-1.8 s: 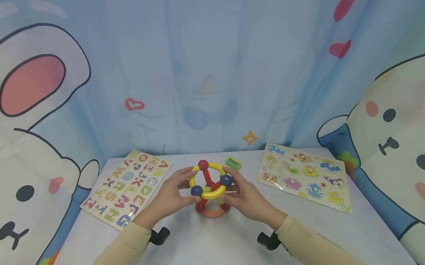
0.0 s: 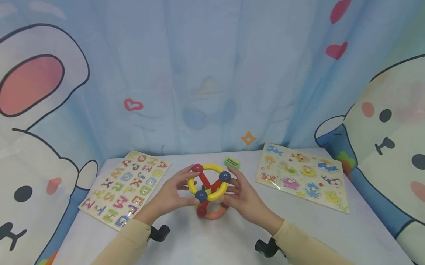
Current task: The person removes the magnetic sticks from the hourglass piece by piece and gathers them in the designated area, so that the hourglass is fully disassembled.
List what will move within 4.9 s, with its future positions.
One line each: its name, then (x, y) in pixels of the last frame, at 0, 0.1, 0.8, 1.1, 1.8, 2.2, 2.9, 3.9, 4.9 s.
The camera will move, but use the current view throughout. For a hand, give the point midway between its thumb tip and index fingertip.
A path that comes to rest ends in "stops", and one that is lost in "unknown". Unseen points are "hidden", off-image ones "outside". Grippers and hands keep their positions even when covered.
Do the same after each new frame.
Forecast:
yellow curved magnetic stick: (191, 183) (191, 183) (193, 187) (196, 188) (197, 191) (197, 191) (201, 194) stops
left hand: (213, 185) (213, 185) (214, 185) (216, 185) (217, 187) (217, 188) (220, 194) stops
right hand: (234, 180) (235, 179) (235, 179) (237, 177) (236, 181) (236, 181) (225, 196) stops

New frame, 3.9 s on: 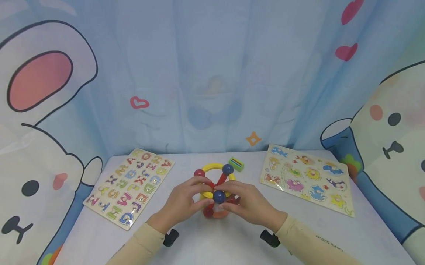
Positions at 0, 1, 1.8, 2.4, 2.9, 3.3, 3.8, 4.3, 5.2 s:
yellow curved magnetic stick: (205, 194) (205, 194) (204, 194) (205, 196) (203, 200) (185, 212) (169, 228) (166, 233) (168, 235)
left hand: (226, 196) (225, 195) (224, 195) (225, 196) (221, 199) (207, 207) (194, 220) (192, 223) (218, 179)
right hand: (229, 197) (228, 197) (230, 197) (229, 197) (229, 197) (230, 197) (230, 196) (230, 197) (239, 181)

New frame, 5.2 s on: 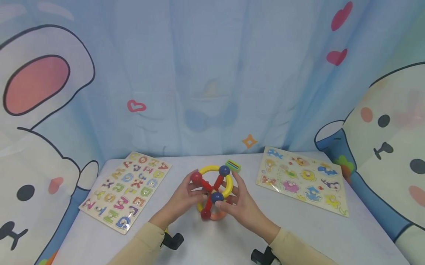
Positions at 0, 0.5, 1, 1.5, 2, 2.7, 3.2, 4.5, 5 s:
yellow curved magnetic stick: (209, 169) (206, 170) (207, 171) (203, 175) (202, 180) (201, 187) (203, 192) (204, 194) (204, 196)
red magnetic ball: (197, 178) (195, 181) (196, 185) (201, 192) (206, 195) (215, 198) (219, 201) stops
blue magnetic ball: (224, 171) (222, 170) (222, 171) (216, 169) (212, 169) (204, 173) (203, 177) stops
left hand: (215, 180) (216, 185) (218, 189) (222, 194) (222, 194) (224, 197) (212, 187) (223, 198) (224, 199)
right hand: (236, 183) (234, 183) (235, 186) (242, 181) (242, 184) (241, 181) (242, 182) (225, 203) (224, 204)

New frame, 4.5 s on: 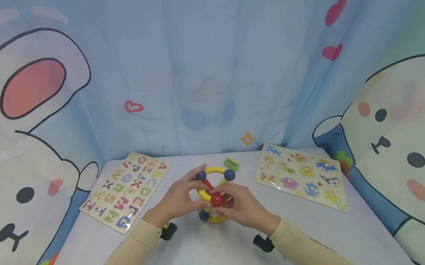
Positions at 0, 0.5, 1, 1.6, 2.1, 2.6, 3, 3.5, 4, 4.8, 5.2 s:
red magnetic ball: (216, 199) (217, 200) (217, 200) (217, 201) (218, 201) (235, 196) (253, 198) (254, 201) stops
right hand: (223, 201) (222, 202) (222, 202) (223, 201) (223, 199) (242, 195) (259, 198) (261, 199) (262, 199) (261, 186) (233, 173)

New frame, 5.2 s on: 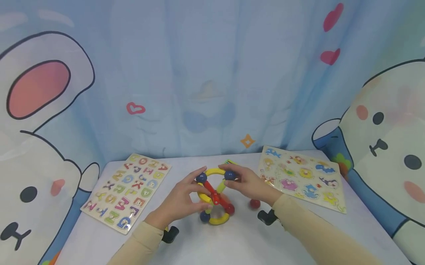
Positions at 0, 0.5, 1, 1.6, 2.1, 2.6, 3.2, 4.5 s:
yellow curved magnetic stick: (203, 196) (204, 195) (204, 197) (178, 212) (171, 225) (172, 230) stops
blue magnetic ball: (201, 177) (201, 176) (201, 176) (201, 177) (201, 176) (201, 176) (201, 178) (200, 194)
left hand: (222, 198) (223, 198) (223, 200) (199, 210) (193, 222) (200, 197) (219, 180) (218, 189)
right hand: (233, 174) (233, 173) (233, 174) (233, 174) (233, 174) (233, 174) (235, 174) (232, 194)

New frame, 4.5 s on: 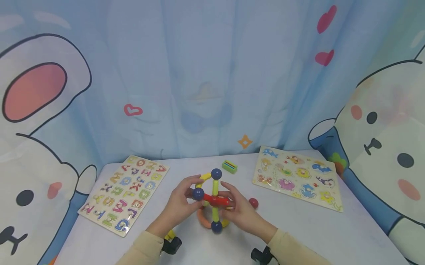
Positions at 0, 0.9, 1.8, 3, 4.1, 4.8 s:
blue magnetic ball: (198, 194) (201, 197) (203, 202) (212, 211) (215, 209) (265, 192)
left hand: (217, 189) (216, 191) (216, 191) (219, 201) stops
right hand: (230, 195) (230, 193) (228, 193) (218, 209) (221, 206) (270, 191)

